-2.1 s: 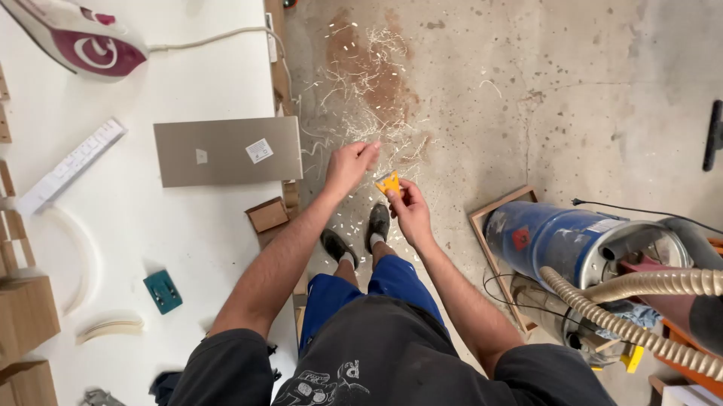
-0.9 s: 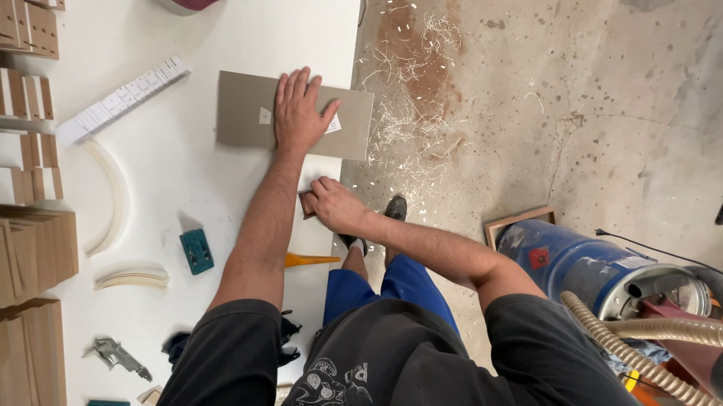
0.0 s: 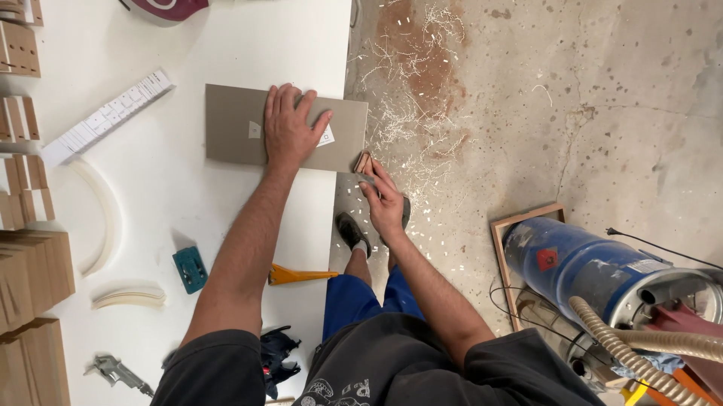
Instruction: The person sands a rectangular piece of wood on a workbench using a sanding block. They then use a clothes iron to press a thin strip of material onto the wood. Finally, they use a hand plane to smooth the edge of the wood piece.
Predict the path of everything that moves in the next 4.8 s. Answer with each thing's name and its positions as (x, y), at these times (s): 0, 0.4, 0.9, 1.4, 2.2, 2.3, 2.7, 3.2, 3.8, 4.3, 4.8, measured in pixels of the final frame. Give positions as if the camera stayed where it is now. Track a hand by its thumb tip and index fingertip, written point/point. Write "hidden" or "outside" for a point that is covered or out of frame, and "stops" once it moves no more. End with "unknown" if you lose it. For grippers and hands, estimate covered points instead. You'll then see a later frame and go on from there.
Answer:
wooden sanding block: (364, 165) (361, 153) (358, 124) (355, 126) (354, 161) (359, 108) (360, 93) (347, 196) (307, 231) stops
right hand: (362, 184)/(367, 168) (361, 172)/(361, 159) (357, 141)/(353, 130) (358, 142)/(350, 135) (358, 175)/(352, 164) (360, 124)/(356, 113) (361, 112)/(358, 99) (351, 205)/(342, 197) (370, 166)/(372, 162) (375, 67)/(363, 82) (352, 170)/(354, 165)

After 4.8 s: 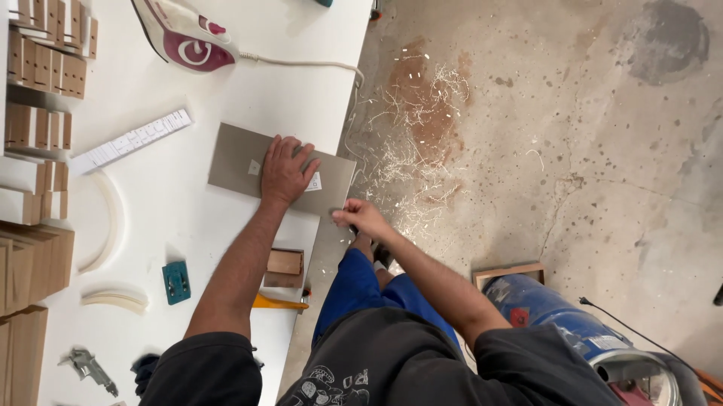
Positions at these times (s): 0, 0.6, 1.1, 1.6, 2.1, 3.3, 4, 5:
grey rectangular wood panel: (281, 171) (279, 167) (261, 125) (276, 157) (216, 228) (95, 229) (40, 242) outside
left hand: (320, 159)/(311, 147) (305, 146)/(293, 129) (205, 174)/(211, 172) (246, 241)/(230, 230) (178, 319)/(191, 307) (94, 324)/(67, 334) (32, 386)/(20, 376) (86, 279)/(64, 280)
right hand: (334, 215)/(337, 210) (327, 179)/(330, 168) (299, 58)/(301, 65) (244, 47)/(275, 62) (217, 137)/(189, 123) (109, 108)/(81, 94) (30, 63)/outside (62, 80)/(72, 98)

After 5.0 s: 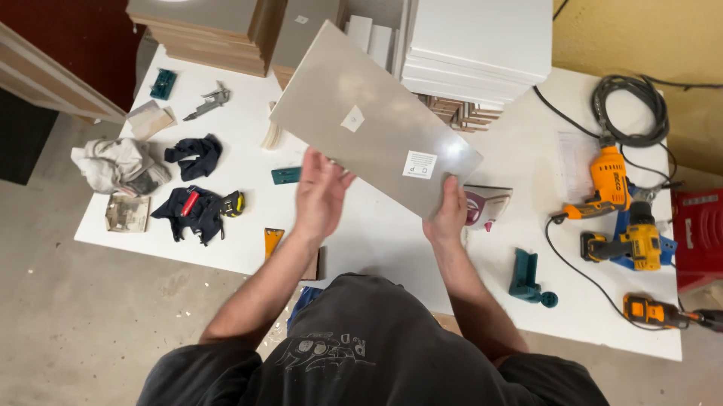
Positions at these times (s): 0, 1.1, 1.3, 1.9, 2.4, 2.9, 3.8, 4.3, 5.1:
grey rectangular wood panel: (371, 122) (375, 195) (387, 195) (381, 191) (369, 202) stops
left hand: (327, 168)/(325, 151) (366, 143)/(354, 136) (299, 150)/(303, 141) (320, 197)/(317, 184) (325, 209)/(322, 200) (325, 214)/(321, 204) (312, 198)/(315, 196) (323, 144)/(322, 143) (326, 123)/(324, 123)
right hand: (455, 175)/(443, 171) (438, 177)/(446, 169) (458, 181)/(462, 177) (437, 199)/(449, 188) (415, 202)/(430, 189) (355, 221)/(355, 190) (435, 191)/(437, 193) (415, 231)/(414, 238) (402, 238)/(399, 243)

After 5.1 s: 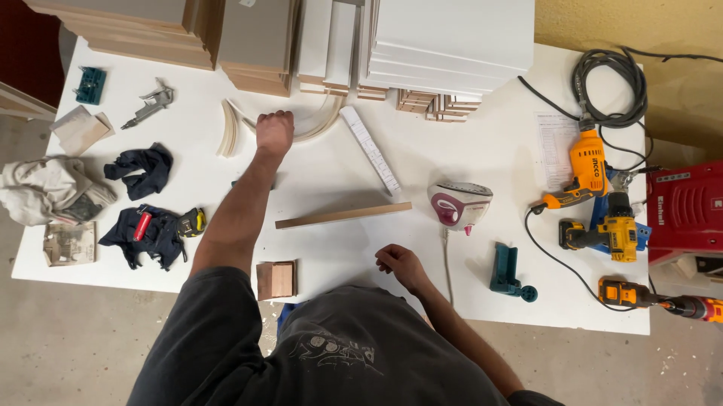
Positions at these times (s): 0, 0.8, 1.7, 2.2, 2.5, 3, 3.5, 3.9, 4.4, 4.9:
white edge banding strip: (307, 133) (348, 232) (341, 219) (343, 221) (343, 217) (354, 216) hidden hidden hidden hidden
folded printed paper strip: (371, 150) (371, 150) (371, 150) (371, 150) (371, 150) (370, 154) (342, 224) (341, 222) (345, 217) (343, 217)
left hand: (289, 124)/(287, 124) (289, 248)/(289, 244) (276, 227)/(276, 221) (278, 231)/(278, 226) (319, 168)/(319, 166) (365, 152)/(364, 155) (348, 208)/(349, 202) (345, 230)/(347, 217) (352, 218)/(359, 217) (365, 215)/(373, 213)
right hand: (379, 254)/(377, 259) (409, 218)/(410, 214) (409, 209)/(407, 204) (410, 212)/(407, 207) (408, 210)/(406, 204) (405, 210)/(403, 205) (406, 209)/(404, 205) (406, 209)/(404, 204) (418, 209)/(416, 205) (401, 222)/(400, 211)

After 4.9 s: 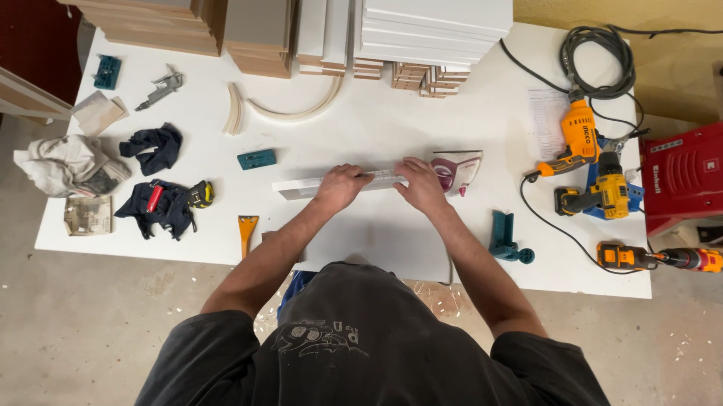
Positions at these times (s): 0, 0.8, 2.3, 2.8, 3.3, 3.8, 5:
grey rectangular wood panel: (342, 188) (348, 189) (351, 191) (344, 190) (310, 196) (327, 194) (337, 193)
purple and white clothes iron: (455, 171) (455, 171) (417, 177) (386, 177) (324, 186) (343, 183) (368, 183)
left hand: (363, 180)/(371, 178) (315, 194)/(313, 188) (361, 182)/(362, 183) (311, 193)/(289, 171) (305, 201)/(296, 184) (304, 202)/(296, 190) (304, 203)/(295, 191)
right hand: (397, 184)/(396, 173) (397, 182)/(393, 177) (408, 168)/(429, 162) (376, 170)/(396, 163) (309, 181)/(333, 170) (329, 176)/(354, 166) (358, 175)/(376, 168)

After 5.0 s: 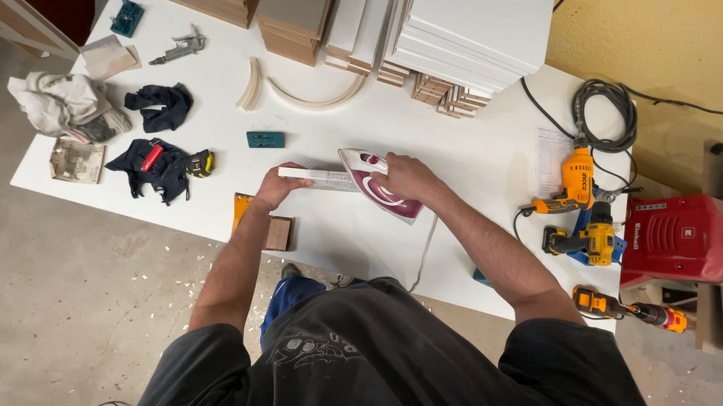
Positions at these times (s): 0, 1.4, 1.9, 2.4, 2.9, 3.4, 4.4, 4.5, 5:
grey rectangular wood panel: (345, 187) (351, 187) (343, 187) (316, 190) (307, 188) (298, 185) (297, 186) (297, 186) hidden
folded printed paper strip: (337, 177) (337, 177) (337, 177) (310, 178) (295, 182) (304, 176) (296, 179) (304, 177) (297, 177)
purple and white clothes iron: (381, 184) (435, 189) (374, 182) (332, 179) (294, 177) (315, 178) (299, 177) (317, 179) (303, 176)
left hand: (311, 191)/(304, 177) (312, 190)/(304, 175) (308, 190)/(293, 186) (295, 184)/(292, 189) (285, 189)/(280, 179) (286, 181)/(283, 172) stops
right hand: (374, 174)/(392, 171) (429, 177)/(449, 177) (365, 170)/(384, 167) (320, 168)/(342, 163) (280, 166)/(304, 158) (305, 170)/(330, 164) (286, 168)/(310, 161) (305, 169)/(330, 165) (290, 166)/(314, 160)

